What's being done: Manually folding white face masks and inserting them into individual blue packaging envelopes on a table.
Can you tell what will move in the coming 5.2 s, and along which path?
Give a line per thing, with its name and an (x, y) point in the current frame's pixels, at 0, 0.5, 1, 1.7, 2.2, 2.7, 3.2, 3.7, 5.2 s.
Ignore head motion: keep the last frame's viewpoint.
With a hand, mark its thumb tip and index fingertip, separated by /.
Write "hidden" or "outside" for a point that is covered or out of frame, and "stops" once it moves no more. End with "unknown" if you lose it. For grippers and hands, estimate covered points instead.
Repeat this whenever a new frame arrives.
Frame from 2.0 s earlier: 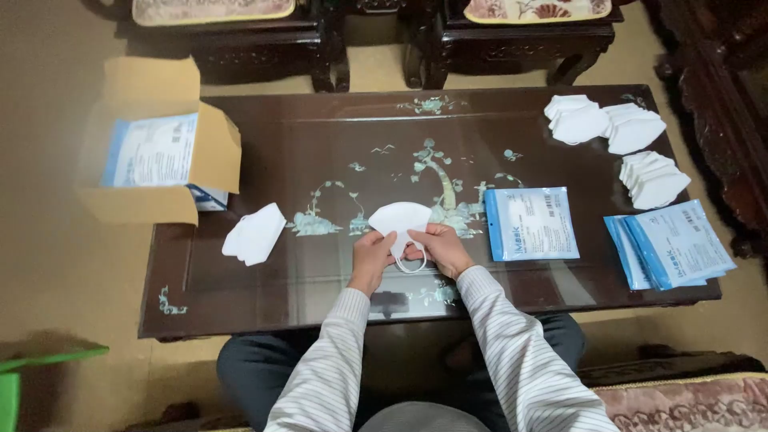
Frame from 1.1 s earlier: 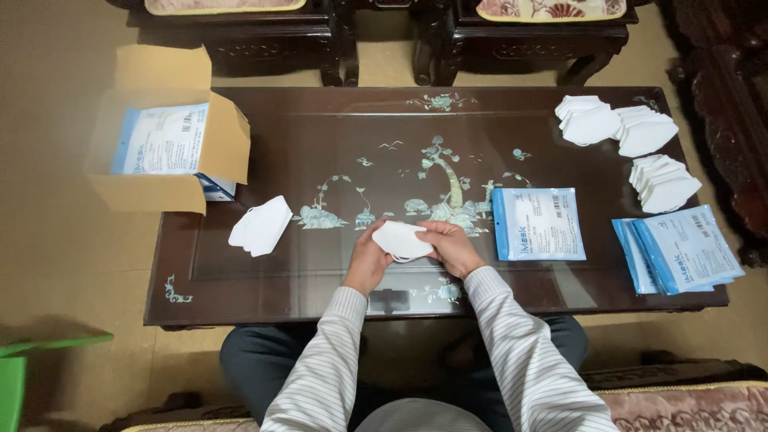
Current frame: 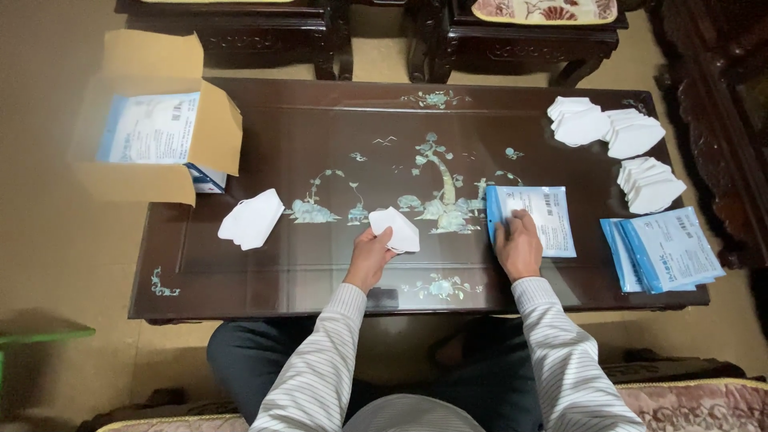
blue and white packaging envelope: (530, 221) (456, 223) (419, 232) (422, 232) (422, 232) (424, 234) (486, 225) (511, 228) (511, 226)
white face mask: (395, 229) (412, 239) (386, 233) hidden hidden hidden hidden hidden hidden
white face mask: (254, 218) (254, 218) (254, 218) (254, 218) (254, 218) (254, 218) (254, 218) (254, 216) (387, 216)
left hand: (393, 225)/(391, 224) (413, 235)/(410, 235) (380, 224)/(384, 227) (419, 227)/(408, 227) (416, 229)/(409, 229) (408, 229)/(401, 234) (380, 229)/(374, 227) (254, 223)/(235, 216) (389, 224)/(384, 225)
right hand: (497, 224)/(506, 219) (440, 231)/(442, 231) (410, 231)/(420, 216) (419, 234)/(429, 208) (418, 235)/(425, 209) (412, 237)/(418, 211) (480, 228)/(485, 206) (505, 226)/(512, 208) (395, 227)/(397, 228)

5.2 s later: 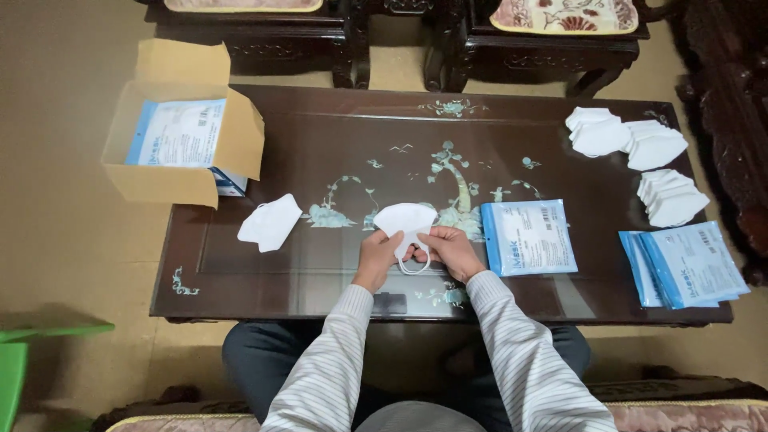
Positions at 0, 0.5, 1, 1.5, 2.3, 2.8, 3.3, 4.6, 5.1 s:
blue and white packaging envelope: (528, 238) (528, 238) (528, 238) (530, 237) (479, 236) (444, 243) stops
white face mask: (404, 223) (406, 226) (404, 234) (408, 236) (428, 248) (408, 242) hidden hidden hidden
left hand: (406, 231)/(400, 233) (408, 241)/(406, 236) (402, 225)/(400, 224) (406, 232)/(401, 229) (429, 242)/(424, 240) (404, 232)/(402, 237) (442, 234)/(428, 233) (439, 236)/(425, 239) (402, 236)/(393, 235)
right hand: (412, 235)/(414, 236) (418, 236)/(416, 234) (419, 232)/(425, 226) (496, 237)/(514, 226) (463, 241)/(466, 241) (445, 232)/(451, 223) (442, 241)/(454, 215) (437, 246)/(444, 219) (430, 245)/(440, 218)

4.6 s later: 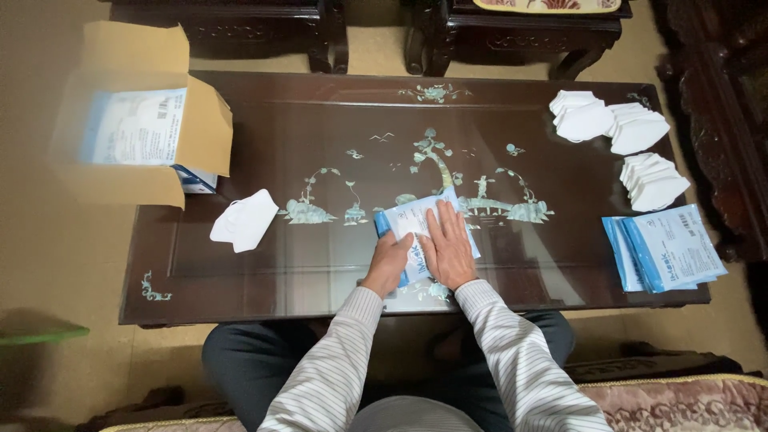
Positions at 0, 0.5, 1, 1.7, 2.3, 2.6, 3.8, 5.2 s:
blue and white packaging envelope: (427, 236) (427, 237) (506, 224) (507, 223) (508, 224) (508, 224) (508, 224) (482, 224)
white face mask: (247, 220) (247, 220) (247, 220) (246, 217) (368, 222) (385, 218) (392, 242) (405, 243)
left hand: (422, 230)/(409, 232) (384, 229)/(375, 228) (359, 228)/(356, 224) (259, 236)/(230, 230) (350, 230)/(343, 225) (388, 222)/(380, 223) (381, 237)/(385, 233) (398, 232)/(395, 233)
right hand: (421, 238)/(427, 210) (413, 237)/(424, 209) (495, 220)/(504, 199) (493, 219)/(503, 200) (465, 215)/(473, 200) (398, 220)/(398, 221) (401, 230)/(400, 225) (465, 231)/(470, 230)

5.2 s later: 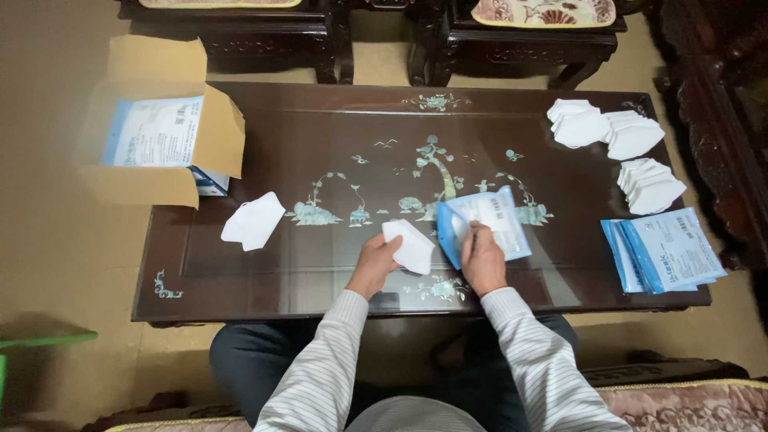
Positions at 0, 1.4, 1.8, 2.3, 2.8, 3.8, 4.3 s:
blue and white packaging envelope: (484, 227) (426, 236) (426, 236) (427, 238) (443, 234) (505, 227) (505, 227)
white face mask: (256, 221) (256, 221) (256, 221) (256, 221) (256, 221) (255, 220) (347, 220)
left hand: (403, 234)/(400, 235) (424, 223)/(422, 222) (422, 230)/(415, 234) (417, 223)/(401, 228) (372, 231)/(368, 230) (268, 239)/(237, 229) (335, 232)/(325, 228)
right hand: (468, 234)/(472, 233) (418, 238)/(430, 208) (419, 238)/(424, 211) (418, 239)/(422, 213) (428, 234)/(437, 209) (494, 222)/(503, 203) (494, 224)/(504, 204)

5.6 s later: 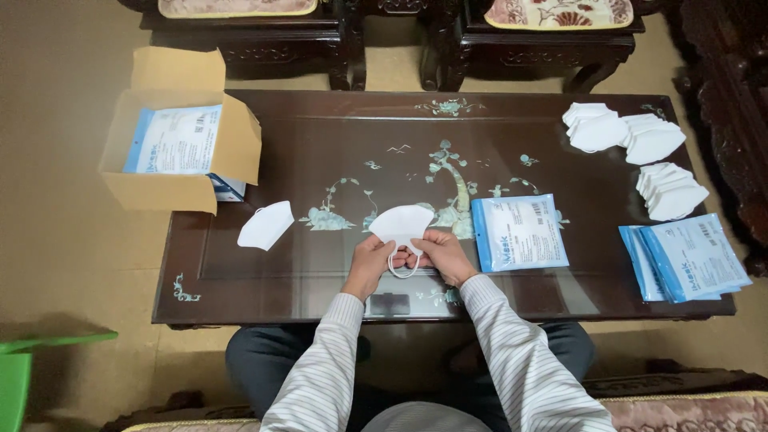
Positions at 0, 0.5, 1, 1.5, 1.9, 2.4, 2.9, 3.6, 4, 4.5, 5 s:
blue and white packaging envelope: (520, 233) (520, 233) (521, 232) (521, 232) (481, 235) (442, 244) (446, 242) (444, 240) (445, 240) (478, 239) (524, 233)
white face mask: (401, 226) (398, 244) (397, 241) (399, 243) (428, 248) (408, 249) hidden hidden hidden hidden hidden
left hand: (399, 240)/(395, 237) (364, 221)/(388, 222) (396, 235)/(395, 232) (395, 235)/(394, 233) (428, 240)/(421, 240) (398, 225)/(409, 235) (426, 224)/(433, 234) (434, 238)/(420, 238) (431, 232)/(417, 235) (394, 237)/(391, 238) (269, 239)/(249, 229)
right hand: (408, 240)/(407, 241) (414, 239)/(419, 231) (479, 227)/(488, 215) (494, 237)/(500, 236) (466, 241)/(470, 240) (424, 246)/(434, 235) (437, 243)/(450, 215) (436, 244)/(441, 218) (434, 243)/(439, 217) (461, 238)/(473, 213) (511, 229)/(525, 209)

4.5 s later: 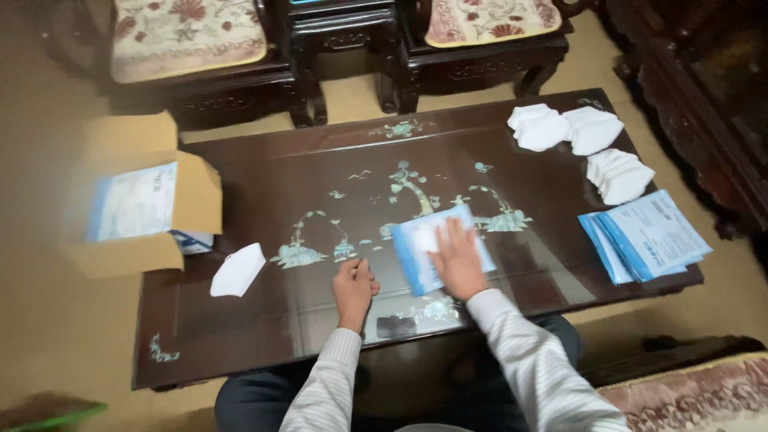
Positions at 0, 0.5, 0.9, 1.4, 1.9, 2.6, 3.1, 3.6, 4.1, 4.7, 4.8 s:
blue and white packaging envelope: (443, 250) (486, 237) (486, 237) (486, 237) (486, 237) (486, 237) (486, 237) (487, 236) (488, 237) (438, 250) (426, 257)
white face mask: (238, 270) (239, 269) (237, 268) (348, 265) (378, 248) (379, 245) (381, 268) (380, 263) (380, 265) (398, 268) (393, 267)
left hand: (363, 261)/(362, 262) (240, 284)/(217, 278) (236, 287)/(204, 276) (333, 272)/(328, 268) (376, 258)/(374, 262) (377, 263)/(377, 261) (342, 250)/(369, 249) (378, 258)/(372, 257) (377, 261)/(373, 259) (395, 266)/(390, 264) (390, 268)/(387, 267)
right hand: (429, 251)/(436, 225) (476, 235)/(486, 213) (474, 235)/(485, 214) (431, 241)/(433, 231) (386, 254)/(391, 260) (386, 259)/(385, 259) (397, 259)/(397, 253) (449, 236)/(455, 226) (459, 245)/(466, 241) (423, 265)/(426, 263) (408, 272)/(413, 271)

